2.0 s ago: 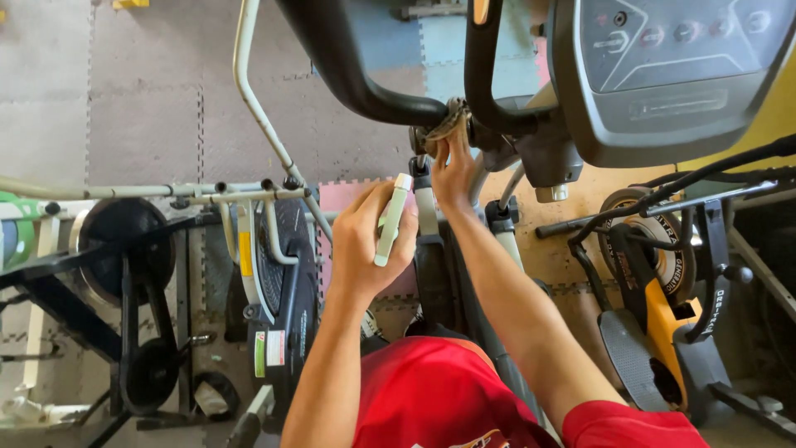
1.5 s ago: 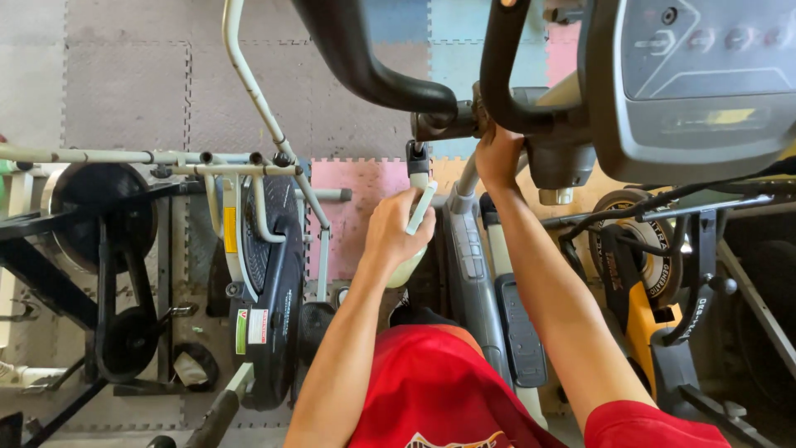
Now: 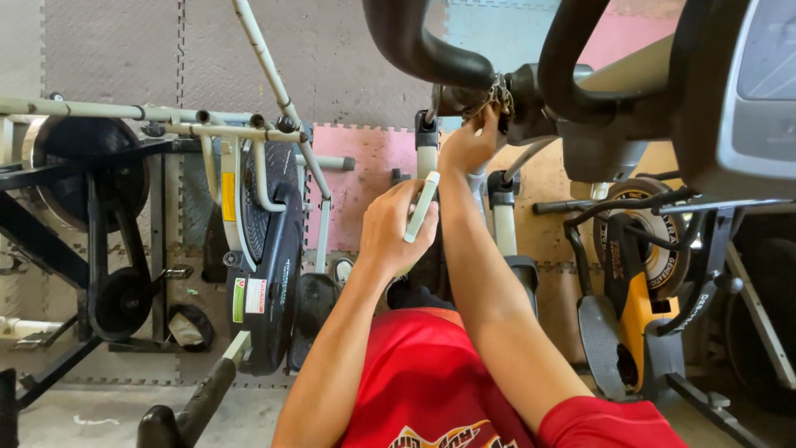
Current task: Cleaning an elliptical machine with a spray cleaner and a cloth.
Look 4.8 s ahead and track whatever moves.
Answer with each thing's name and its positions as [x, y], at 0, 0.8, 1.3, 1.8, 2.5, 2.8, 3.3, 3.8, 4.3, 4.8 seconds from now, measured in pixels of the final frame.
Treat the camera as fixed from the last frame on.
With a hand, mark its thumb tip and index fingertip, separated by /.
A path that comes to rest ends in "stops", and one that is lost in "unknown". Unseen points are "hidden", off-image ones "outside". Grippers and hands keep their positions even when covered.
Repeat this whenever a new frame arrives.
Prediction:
pale green spray bottle: [417, 224] [398, 240] [394, 236] [377, 194] [339, 142] [347, 129] [344, 135] [350, 143] [364, 156] [382, 187]
dirty beige cloth: [494, 100] [460, 115] [433, 118] [439, 79] [486, 79] [460, 66] [512, 75] [476, 130] [554, 106] [464, 160]
left hand: [431, 205]/[429, 190] [411, 219]/[411, 201] [408, 214]/[405, 195] [392, 167]/[391, 150] [358, 121]/[363, 109] [368, 110]/[375, 98] [366, 120]/[374, 104] [372, 131]/[382, 112] [387, 143]/[396, 125] [408, 174]/[413, 160]
right hand: [472, 113]/[480, 101] [463, 109]/[470, 91] [438, 138]/[432, 123] [438, 122]/[423, 97] [450, 91]/[468, 82] [447, 105]/[449, 71] [472, 99]/[488, 93] [480, 149]/[479, 134] [528, 127]/[535, 114] [478, 169]/[481, 161]

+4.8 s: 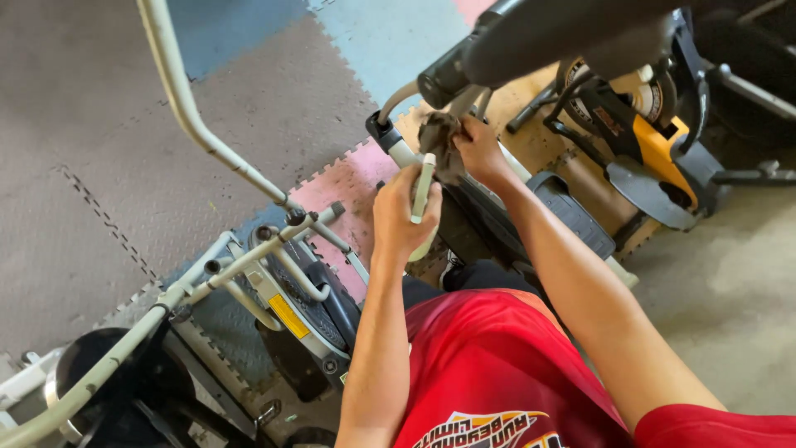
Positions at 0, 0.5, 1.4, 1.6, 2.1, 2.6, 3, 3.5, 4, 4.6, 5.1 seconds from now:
pale green spray bottle: [422, 212] [499, 225] [584, 265] [558, 261] [540, 239] [504, 220] [488, 217] [475, 214] [466, 213] stops
dirty beige cloth: [440, 137] [536, 180] [630, 243] [618, 241] [578, 217] [528, 178] [493, 169] [461, 154] [480, 173] [449, 151] [496, 184]
left hand: [435, 185]/[427, 172] [516, 198]/[511, 184] [597, 248]/[588, 245] [569, 239]/[559, 243] [548, 221]/[539, 223] [508, 206]/[497, 200] [491, 204]/[482, 199] [480, 205]/[472, 198] [472, 202]/[464, 196] stops
right hand: [458, 134]/[454, 126] [546, 179]/[540, 175] [640, 245]/[636, 238] [627, 242]/[623, 236] [587, 222]/[584, 215] [528, 190]/[526, 178] [488, 182]/[484, 169] [453, 169]/[446, 158] [487, 190]/[470, 185] [440, 162]/[434, 156] [492, 201]/[480, 194]

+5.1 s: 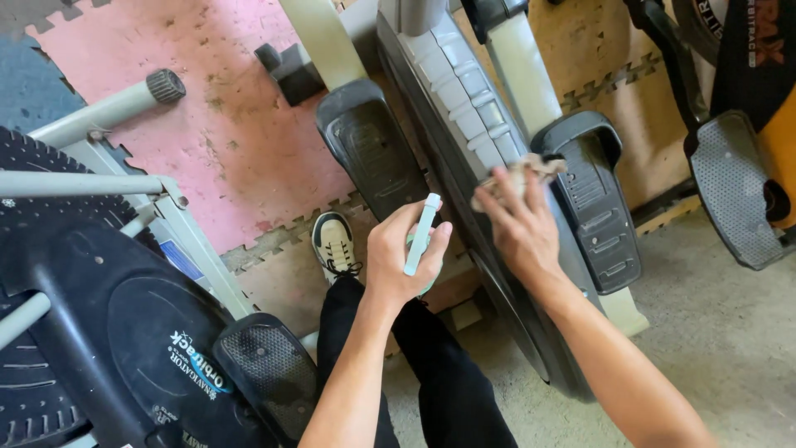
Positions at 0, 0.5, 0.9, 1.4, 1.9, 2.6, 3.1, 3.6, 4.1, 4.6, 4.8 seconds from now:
pale green spray bottle: [420, 248] [423, 246] [421, 250] [429, 255] [459, 300] [498, 365] [481, 361] [457, 358] [453, 357] [460, 353] [474, 348]
dirty beige cloth: [520, 179] [452, 20] [486, 108] [482, 146] [507, 157] [649, 330] [539, 250] [521, 226] [530, 239] [534, 243] [562, 304]
left hand: [446, 225]/[434, 204] [448, 230]/[438, 205] [448, 230]/[437, 206] [453, 235]/[445, 211] [488, 286]/[481, 263] [531, 353]/[522, 325] [510, 347]/[501, 317] [484, 342]/[475, 313] [482, 343]/[475, 314] [490, 339]/[482, 309] [505, 337]/[496, 307]
right hand: [495, 213]/[475, 191] [450, 21]/[454, 11] [487, 119]/[487, 90] [470, 177]/[445, 154] [492, 204]/[469, 179] [649, 339]/[676, 315] [516, 256]/[559, 219] [506, 268]/[518, 226] [483, 245]/[531, 206] [533, 237]/[549, 208] [565, 303]/[563, 290]

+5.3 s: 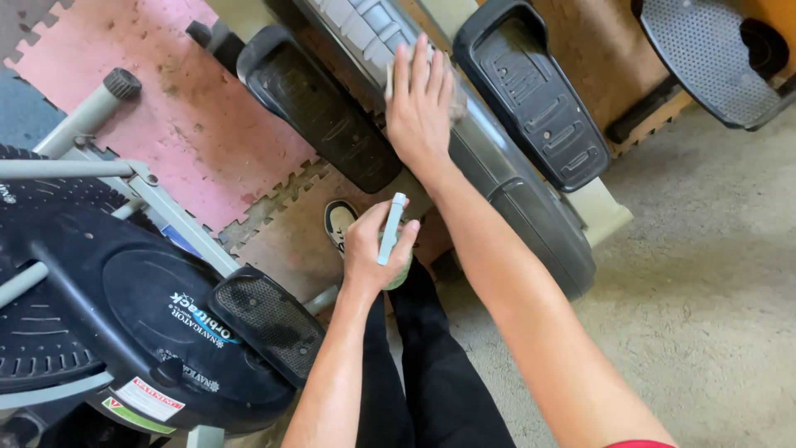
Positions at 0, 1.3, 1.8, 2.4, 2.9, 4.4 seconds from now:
pale green spray bottle: [393, 243] [393, 289] [416, 306] [379, 306] [388, 294] [451, 292]
dirty beige cloth: [420, 85] [483, 225] [578, 293] [454, 162] [536, 283] [493, 199]
left hand: [412, 222]/[400, 200] [421, 273]/[415, 247] [441, 288]/[436, 278] [398, 289]/[395, 259] [409, 280]/[407, 250] [470, 283]/[474, 262]
right hand: [392, 91]/[413, 49] [462, 247]/[463, 218] [570, 308]/[595, 281] [405, 173]/[413, 137] [510, 294]/[514, 271] [455, 199]/[470, 174]

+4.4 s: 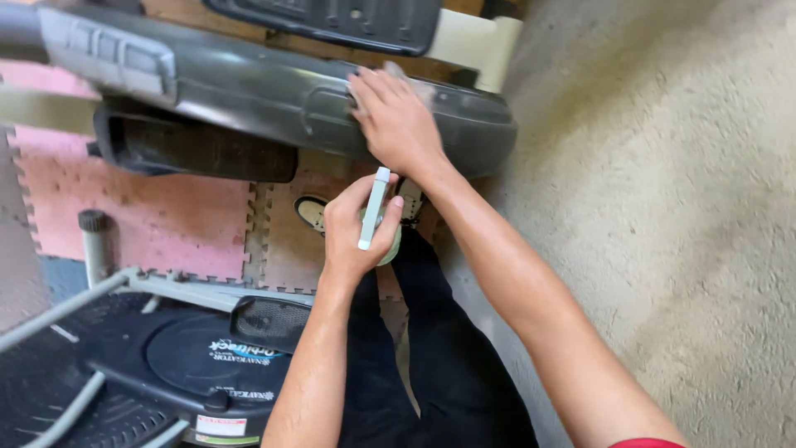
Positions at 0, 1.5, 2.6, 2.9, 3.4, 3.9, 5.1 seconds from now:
pale green spray bottle: [378, 220] [405, 177] [420, 146] [433, 144] [433, 156] [425, 155] [375, 192]
dirty beige cloth: [400, 87] [457, 36] [415, 34] [426, 26] [444, 57] [435, 100] [439, 121]
left hand: [396, 199]/[390, 175] [421, 157]/[414, 128] [438, 132]/[433, 110] [451, 132]/[443, 112] [451, 145]/[447, 122] [439, 147]/[441, 119] [382, 168]/[378, 147]
right hand: [359, 115]/[355, 77] [460, 49]/[454, 25] [424, 25]/[412, 31] [430, 28]/[420, 23] [451, 52]/[442, 48] [428, 108]/[451, 90] [408, 136]/[417, 99]

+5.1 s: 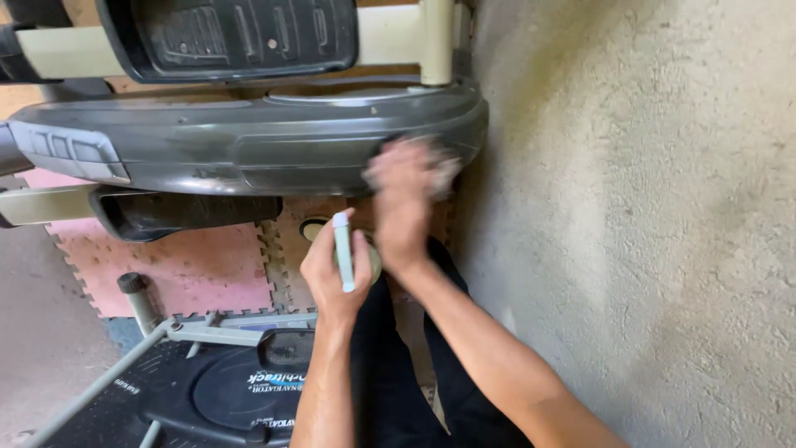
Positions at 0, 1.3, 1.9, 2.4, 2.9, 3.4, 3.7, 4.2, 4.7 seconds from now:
pale green spray bottle: [351, 256] [226, 319] [230, 273] [240, 243] [237, 245] [241, 245] [240, 247] [237, 249] [233, 247]
dirty beige cloth: [417, 167] [154, 211] [133, 170] [185, 188] [269, 162] [229, 177] [296, 161] [237, 171] [230, 169]
left hand: [356, 231]/[348, 210] [197, 295]/[202, 291] [211, 255]/[213, 252] [226, 231]/[220, 229] [223, 234]/[221, 232] [225, 233]/[224, 231] [226, 235]/[223, 233] [223, 237]/[220, 236] [219, 235]/[216, 234]
right hand: [387, 187]/[388, 150] [168, 209]/[138, 200] [146, 185]/[111, 150] [199, 180]/[178, 185] [291, 179]/[273, 177] [245, 185]/[220, 187] [316, 185]/[301, 175] [260, 176]/[231, 177] [251, 173]/[225, 171]

